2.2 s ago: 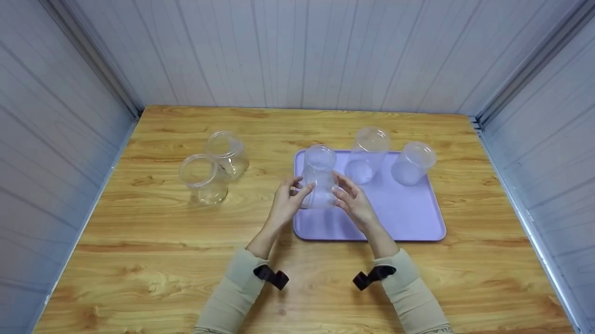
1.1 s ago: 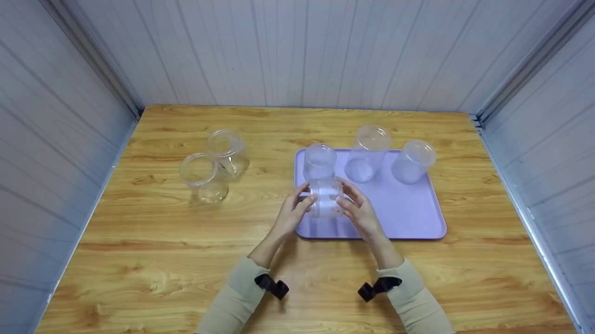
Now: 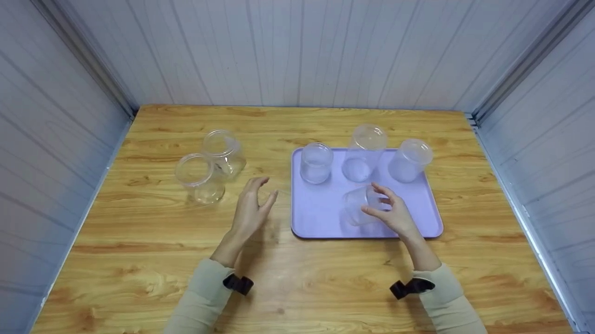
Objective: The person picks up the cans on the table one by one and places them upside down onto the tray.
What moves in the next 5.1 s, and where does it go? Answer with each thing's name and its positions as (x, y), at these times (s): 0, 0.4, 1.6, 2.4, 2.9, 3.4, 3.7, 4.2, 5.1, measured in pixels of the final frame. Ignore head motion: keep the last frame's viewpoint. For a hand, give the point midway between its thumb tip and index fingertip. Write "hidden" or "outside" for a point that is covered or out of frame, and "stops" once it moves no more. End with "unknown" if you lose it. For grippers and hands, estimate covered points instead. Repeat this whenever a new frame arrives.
short clear plastic jar: (363, 206) (379, 204) (409, 206) (414, 203) stops
tall clear plastic jar: (201, 179) (201, 179) (201, 179) (201, 179) (202, 179) (201, 181) (200, 184) (208, 189) (238, 191)
left hand: (270, 183) (252, 177) (211, 156) (206, 156) (202, 157) (201, 160) (201, 162) (207, 168) (227, 172)
right hand: (364, 194) (376, 193) (406, 195) (410, 192) (410, 194) (409, 195) (410, 192) (408, 190) (397, 189)

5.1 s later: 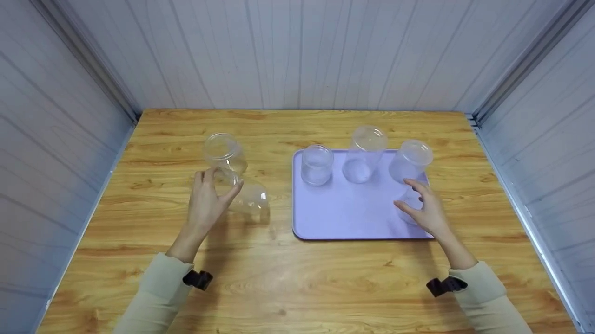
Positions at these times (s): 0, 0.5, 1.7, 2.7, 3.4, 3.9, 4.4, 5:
tall clear plastic jar: (239, 193) (256, 195) (299, 198) (325, 200) (332, 203) (331, 202) (333, 204) (351, 207)
left hand: (228, 175) (243, 178) (281, 181) (299, 183) (305, 187) (303, 185) (288, 182) (270, 170)
right hand: (398, 190) (389, 192) (362, 193) (351, 198) (349, 198) (348, 197) (350, 197) (360, 197)

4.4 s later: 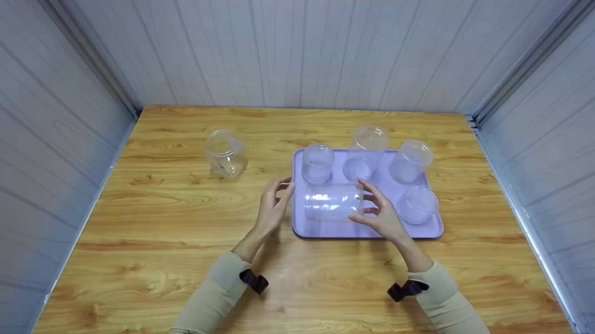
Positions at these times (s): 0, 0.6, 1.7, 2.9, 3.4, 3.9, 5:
tall clear plastic jar: (334, 202) (351, 206) (372, 207) (370, 201) stops
left hand: (289, 180) (272, 167) (237, 142) (226, 135) (224, 135) (225, 135) (233, 140)
right hand: (351, 196) (360, 196) (368, 197) (361, 192) (359, 191) (359, 190) (357, 178)

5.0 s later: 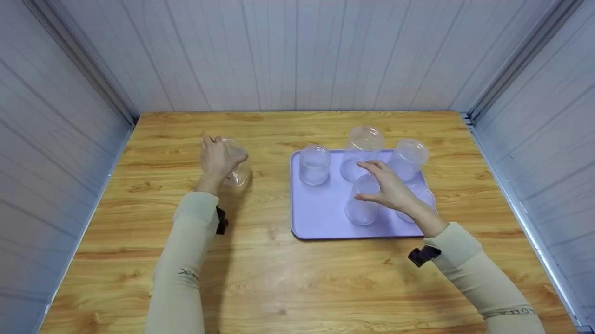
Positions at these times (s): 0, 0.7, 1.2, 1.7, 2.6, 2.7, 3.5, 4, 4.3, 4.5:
clear plastic jar with label: (231, 162) (245, 163) (260, 166) (273, 173) (297, 182) (299, 183) (306, 187) stops
left hand: (229, 145) (245, 148) (250, 151) (257, 159) (273, 171) (275, 171) (280, 176) stops
right hand: (353, 178) (346, 170) (339, 170) (332, 172) (324, 176) stops

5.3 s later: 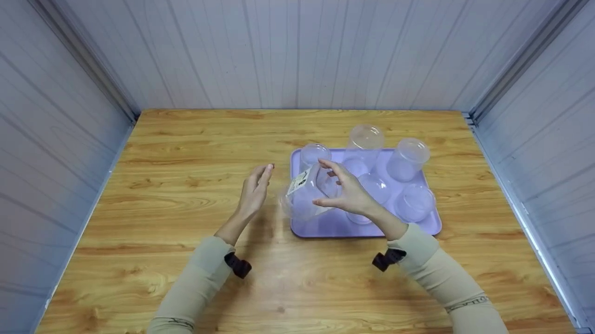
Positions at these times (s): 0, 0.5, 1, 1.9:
clear plastic jar with label: (310, 193) (315, 198) stops
right hand: (313, 178) (312, 183) (311, 191) (306, 191)

